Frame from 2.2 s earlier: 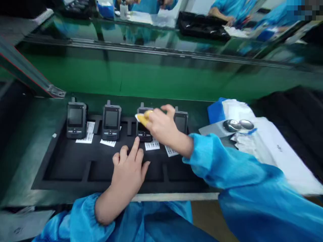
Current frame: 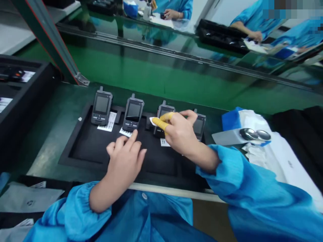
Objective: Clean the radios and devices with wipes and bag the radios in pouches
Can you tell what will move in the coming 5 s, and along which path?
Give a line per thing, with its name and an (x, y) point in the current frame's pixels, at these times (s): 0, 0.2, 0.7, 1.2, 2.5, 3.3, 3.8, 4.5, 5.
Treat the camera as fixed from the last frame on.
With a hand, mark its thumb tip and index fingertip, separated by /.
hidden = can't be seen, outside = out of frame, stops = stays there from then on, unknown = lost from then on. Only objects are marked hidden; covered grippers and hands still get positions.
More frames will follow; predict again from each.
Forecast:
small white wipe: (152, 121) (137, 104) (129, 102) (130, 98) (136, 109) (105, 98) (95, 107) (101, 95) (92, 124)
left hand: (143, 149)/(140, 147) (128, 146)/(129, 144) (130, 146)/(129, 144) (131, 146)/(129, 144) (132, 147)/(130, 146) (101, 139)/(104, 140) (102, 140)/(105, 139) (102, 139)/(105, 139) (102, 139)/(107, 141)
right hand: (164, 124)/(153, 124) (144, 104)/(138, 107) (134, 104)/(133, 108) (136, 100)/(135, 105) (142, 111)/(137, 113) (109, 105)/(109, 109) (98, 110)/(103, 114) (105, 99)/(107, 105) (97, 120)/(98, 123)

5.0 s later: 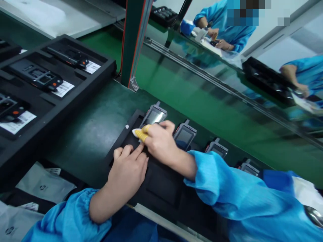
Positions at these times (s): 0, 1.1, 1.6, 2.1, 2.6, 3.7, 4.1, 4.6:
small white wipe: (135, 132) (143, 133) (190, 173) (295, 224) hidden (230, 164) (202, 157) (184, 127)
left hand: (145, 155)/(145, 157) (142, 151)/(143, 154) (139, 149)/(137, 150) (188, 191)/(186, 190) (191, 195)/(192, 192) (192, 189)/(189, 190) (190, 190)/(189, 192) (184, 184)/(181, 170)
right hand: (144, 131)/(141, 132) (149, 141)/(147, 144) (223, 194)/(205, 192) outside/(306, 236) unknown

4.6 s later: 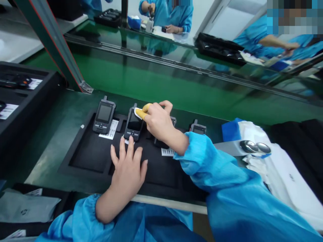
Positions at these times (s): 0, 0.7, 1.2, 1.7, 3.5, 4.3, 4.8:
small white wipe: (137, 112) (112, 106) (104, 105) (138, 117) (244, 174) stops
black handheld radio: (198, 129) (198, 129) (198, 129) (198, 129) (198, 129) (198, 129) (195, 137)
translucent white pouch: hidden hidden hidden hidden outside (189, 198) (183, 183)
left hand: (144, 158)/(142, 148) (114, 146)/(115, 147) (107, 143)/(109, 146) (104, 143)/(108, 147) unknown
right hand: (145, 112)/(140, 116) (119, 104)/(114, 109) (106, 110)/(108, 114) (149, 121)/(135, 119) outside (217, 177)/(198, 159) (200, 113)/(199, 111)

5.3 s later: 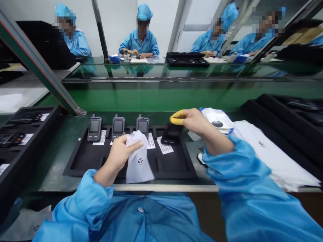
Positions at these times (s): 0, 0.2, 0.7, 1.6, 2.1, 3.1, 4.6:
black handheld radio: (173, 132) (187, 119) (163, 122) (163, 121) (160, 132) hidden hidden
translucent white pouch: (138, 159) (139, 164) (138, 168) (142, 166) (155, 166) (241, 141) (172, 151)
left hand: (144, 143)/(139, 143) (145, 143)/(141, 143) (148, 150)/(142, 149) (147, 144)/(147, 143) (150, 145)/(145, 129) (177, 91)/(201, 102) (189, 143)/(185, 143)
right hand: (171, 121)/(170, 120) (194, 100)/(196, 97) (176, 94)/(178, 92) (167, 96)/(170, 96) (158, 108)/(161, 109) (202, 163)/(184, 114) (267, 126)/(260, 128)

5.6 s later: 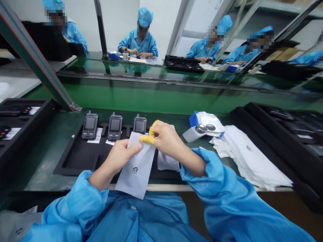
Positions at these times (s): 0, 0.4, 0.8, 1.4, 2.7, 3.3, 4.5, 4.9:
black handheld radio: (140, 126) (140, 124) (158, 106) (151, 120) (156, 118) (152, 122) hidden hidden
translucent white pouch: (136, 165) (131, 162) (128, 159) (133, 162) (138, 162) (146, 160) (162, 134) (147, 135)
left hand: (144, 145)/(140, 147) (133, 143)/(130, 146) (133, 142)/(129, 146) (139, 144)/(134, 145) (139, 144)/(137, 149) (139, 138)/(140, 141) (151, 106)/(170, 101) (154, 123)/(142, 112)
right hand: (140, 132)/(152, 137) (136, 114)/(137, 117) (166, 83)/(165, 84) (162, 94)/(159, 96) (169, 93)/(167, 97) (162, 97)/(161, 100) (157, 169)/(139, 127) (144, 140)/(146, 129)

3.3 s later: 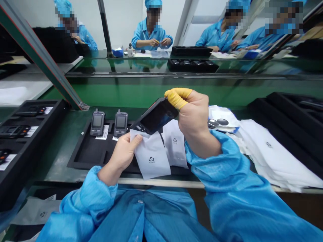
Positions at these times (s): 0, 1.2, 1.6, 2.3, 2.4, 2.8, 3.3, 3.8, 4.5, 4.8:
black handheld radio: (121, 124) (121, 124) (121, 124) (121, 124) (121, 124) (121, 124) (121, 124) (122, 121) (143, 87) (148, 88)
translucent white pouch: (150, 155) (164, 128) (151, 131) (149, 141) (150, 141) (147, 142) stops
translucent white pouch: hidden hidden hidden (265, 140) (263, 139) (244, 121) (126, 147) (115, 150) (114, 137) (113, 162)
left hand: (143, 134)/(144, 137) (150, 99)/(170, 94) (157, 118)/(146, 108) (153, 137)/(143, 126) (153, 136)/(144, 126) (168, 132)/(161, 129) (123, 130)/(125, 135) (113, 134)/(112, 135) (120, 131)/(118, 134) (126, 135)/(123, 138)
right hand: (165, 91)/(165, 94) (160, 164)/(142, 123) (149, 136)/(151, 125) (274, 121)/(276, 119) (276, 123)/(279, 121) (257, 108)/(259, 111) (127, 135)/(130, 132) (116, 109)/(119, 112) (152, 24)/(144, 49) (170, 0)/(152, 42)

